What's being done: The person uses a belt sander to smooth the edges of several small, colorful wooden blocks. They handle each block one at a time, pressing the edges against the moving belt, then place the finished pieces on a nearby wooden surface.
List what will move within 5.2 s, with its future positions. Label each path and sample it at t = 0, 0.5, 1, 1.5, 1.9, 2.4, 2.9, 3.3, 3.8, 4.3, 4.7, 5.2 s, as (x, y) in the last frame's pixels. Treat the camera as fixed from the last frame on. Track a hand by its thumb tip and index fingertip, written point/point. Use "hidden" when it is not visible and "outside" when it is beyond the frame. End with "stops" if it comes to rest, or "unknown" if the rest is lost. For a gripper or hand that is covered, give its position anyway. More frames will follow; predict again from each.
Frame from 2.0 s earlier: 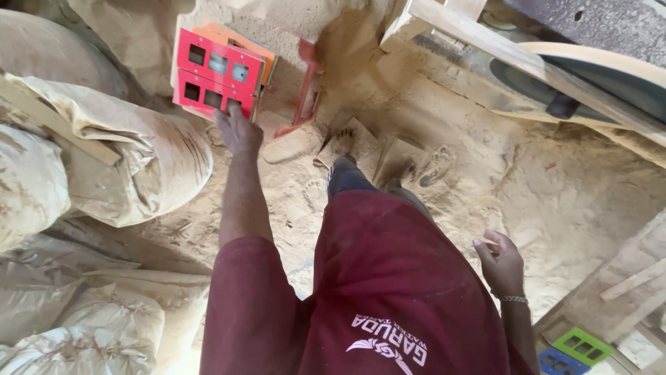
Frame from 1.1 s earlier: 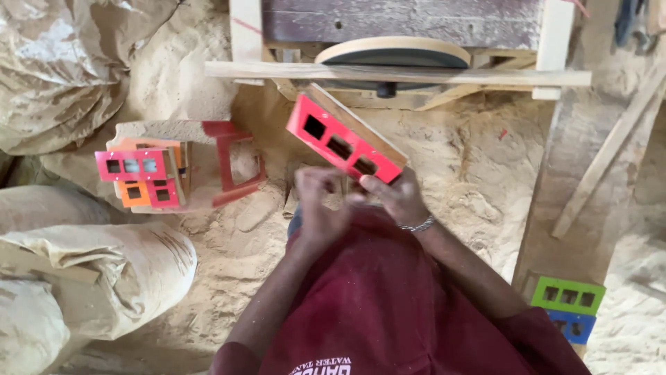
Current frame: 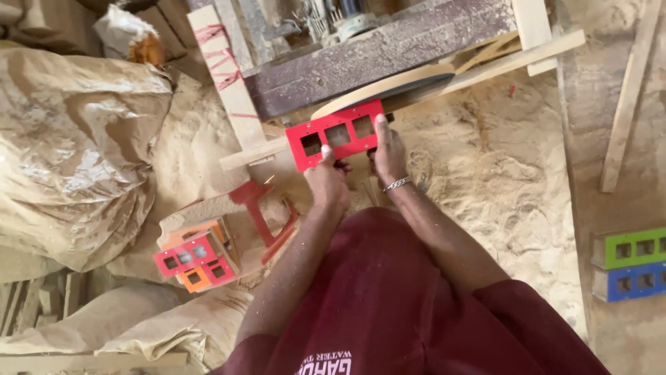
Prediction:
red wooden block with three square holes: (336, 134) (397, 114) (447, 64) (441, 161) (405, 142) (389, 121) (410, 125) (431, 110) (456, 73) (408, 136) (349, 111) (349, 119)
left hand: (325, 144)/(329, 145) (387, 126)/(385, 128) (434, 74)/(419, 98) (416, 176)/(397, 150) (392, 135)/(395, 128) (378, 116)/(384, 125) (396, 116)/(398, 124) (416, 101)/(415, 110) (442, 64)/(442, 79) (391, 147)/(379, 126) (335, 127)/(331, 121) (341, 135)/(336, 130)
right hand: (384, 113)/(373, 124) (449, 94)/(433, 112) (503, 43)/(483, 75) (448, 166)/(464, 142) (417, 127)/(406, 126) (402, 103)/(396, 126) (424, 105)/(415, 124) (442, 92)/(434, 110) (469, 53)/(451, 69) (431, 133)/(440, 106) (389, 96)/(380, 116) (392, 101)/(383, 123)

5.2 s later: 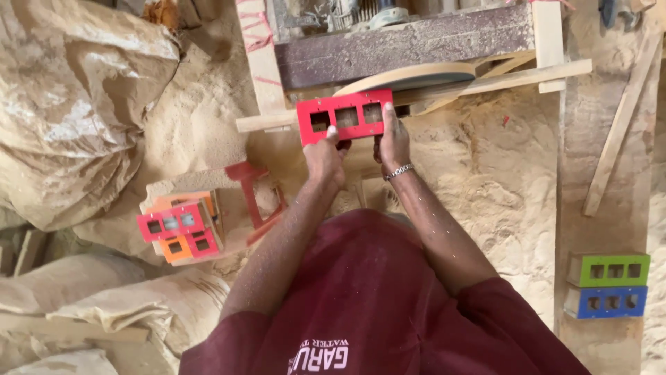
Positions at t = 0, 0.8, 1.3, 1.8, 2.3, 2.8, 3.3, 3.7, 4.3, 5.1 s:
red wooden block with three square holes: (346, 116) (425, 107) (448, 91) (432, 148) (388, 147) (374, 123) (426, 128) (439, 116) (409, 128) (387, 81)
left hand: (336, 131)/(331, 125) (413, 119)/(404, 120) (434, 101)/(414, 120) (396, 171)/(383, 141) (375, 144)/(379, 137) (363, 121)/(368, 130) (414, 121)/(411, 131) (428, 110)/(426, 124) (409, 141)/(409, 141) (370, 84)/(376, 85)
right hand: (392, 105)/(379, 126) (478, 96)/(462, 97) (500, 76)/(480, 100) (474, 160)/(479, 134) (402, 136)/(395, 130) (390, 109)/(379, 127) (440, 113)/(425, 127) (455, 102)/(437, 112) (419, 142)/(428, 117) (431, 70)/(406, 83)

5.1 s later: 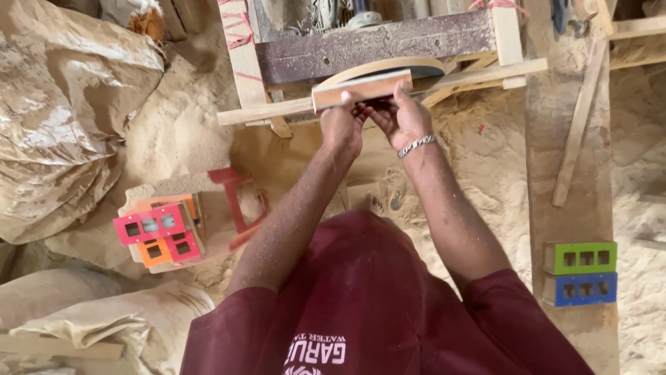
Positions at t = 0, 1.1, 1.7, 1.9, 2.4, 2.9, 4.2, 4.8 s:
red wooden block with three square holes: (362, 90) (451, 88) (517, 136) (484, 173) (379, 164) (346, 109) (438, 174) (598, 326)
left hand: (345, 93)/(352, 93) (443, 87)/(447, 91) (481, 141)/(492, 142) (451, 161)/(460, 168) (350, 180)/(354, 175) (328, 119)/(332, 121) (425, 169)/(422, 161) (437, 228)/(433, 222)
right hand: (403, 80)/(380, 92) (499, 78)/(475, 89) (539, 152)/(539, 146) (507, 196)/(554, 183) (413, 164)/(404, 163) (391, 105)/(375, 128) (433, 198)/(479, 177) (568, 319)/(615, 333)

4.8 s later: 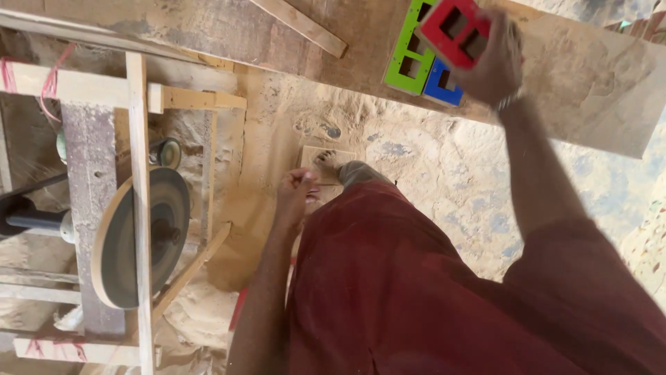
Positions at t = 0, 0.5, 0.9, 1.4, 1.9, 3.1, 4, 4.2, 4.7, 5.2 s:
red wooden block with three square holes: (463, 36) (398, 66) stops
red wooden block with three square holes: outside outside outside outside outside outside (85, 332) (91, 309) (122, 243) (162, 300)
left hand: (309, 176)/(308, 172) (263, 289)/(273, 287) (232, 369)/outside (219, 367)/outside outside (185, 306)/(190, 299) (182, 270)/(186, 265) (183, 255)/(193, 251) (171, 208)/(187, 202) (222, 266)/(200, 254)
right hand: (450, 62)/(478, 19) (363, 53)/outside (264, 203)/(251, 183) (251, 228)/(244, 210) (226, 325)/(206, 312) (168, 261)/(187, 257) (169, 209)/(191, 209) (168, 194)/(188, 197) (146, 152)/(178, 169) (206, 239)/(191, 219)

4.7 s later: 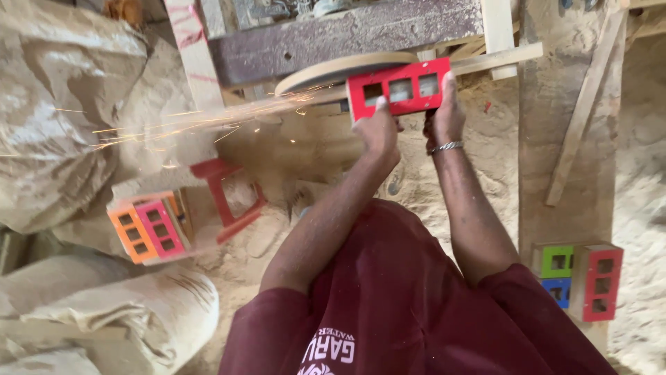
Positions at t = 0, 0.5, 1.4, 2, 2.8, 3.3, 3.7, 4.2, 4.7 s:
red wooden block with three square holes: (400, 90) (402, 158) (325, 128) (343, 122) (388, 117) (381, 155) (323, 169) (292, 119) (302, 120)
left hand: (382, 97)/(387, 109) (369, 177)/(361, 146) (313, 122)/(322, 121) (334, 113)/(339, 120) (380, 108)/(373, 115) (384, 147)/(372, 115) (320, 172)/(308, 146) (282, 126)/(278, 118) (290, 128)/(287, 122)
right hand: (453, 75)/(434, 102) (430, 172)/(438, 151) (340, 105)/(329, 116) (360, 99)/(352, 123) (408, 93)/(397, 106) (400, 135)/(391, 120) (352, 167)/(363, 142) (338, 109)/(329, 118) (347, 107)/(341, 122)

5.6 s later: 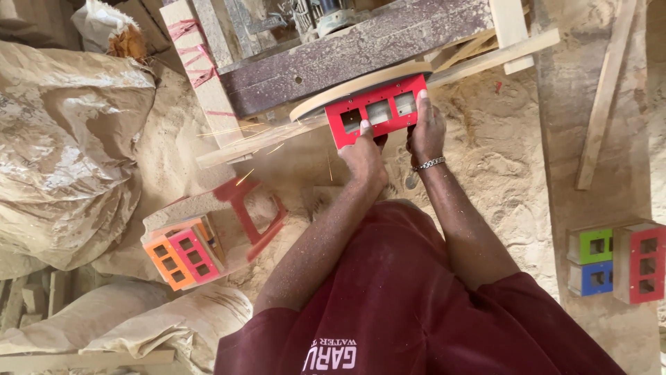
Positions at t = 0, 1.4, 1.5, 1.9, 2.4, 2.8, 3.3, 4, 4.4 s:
red wooden block with three square holes: (378, 111) (371, 194) (365, 192) (348, 133) (356, 100) (394, 92) (421, 142) (363, 136) (364, 139)
left hand: (366, 121)/(359, 121) (351, 213)/(338, 179) (345, 213)/(333, 180) (330, 150)/(328, 139) (343, 115)/(342, 109) (380, 108)/(376, 106) (385, 160)/(377, 149) (347, 132)/(362, 135) (352, 136)/(361, 144)
right hand: (427, 91)/(411, 105) (415, 216)/(417, 170) (413, 211)/(411, 167) (396, 118)/(383, 125) (403, 80)/(392, 106) (442, 73)/(429, 89) (437, 141)/(457, 131) (374, 123)/(366, 132) (376, 125)/(369, 141)

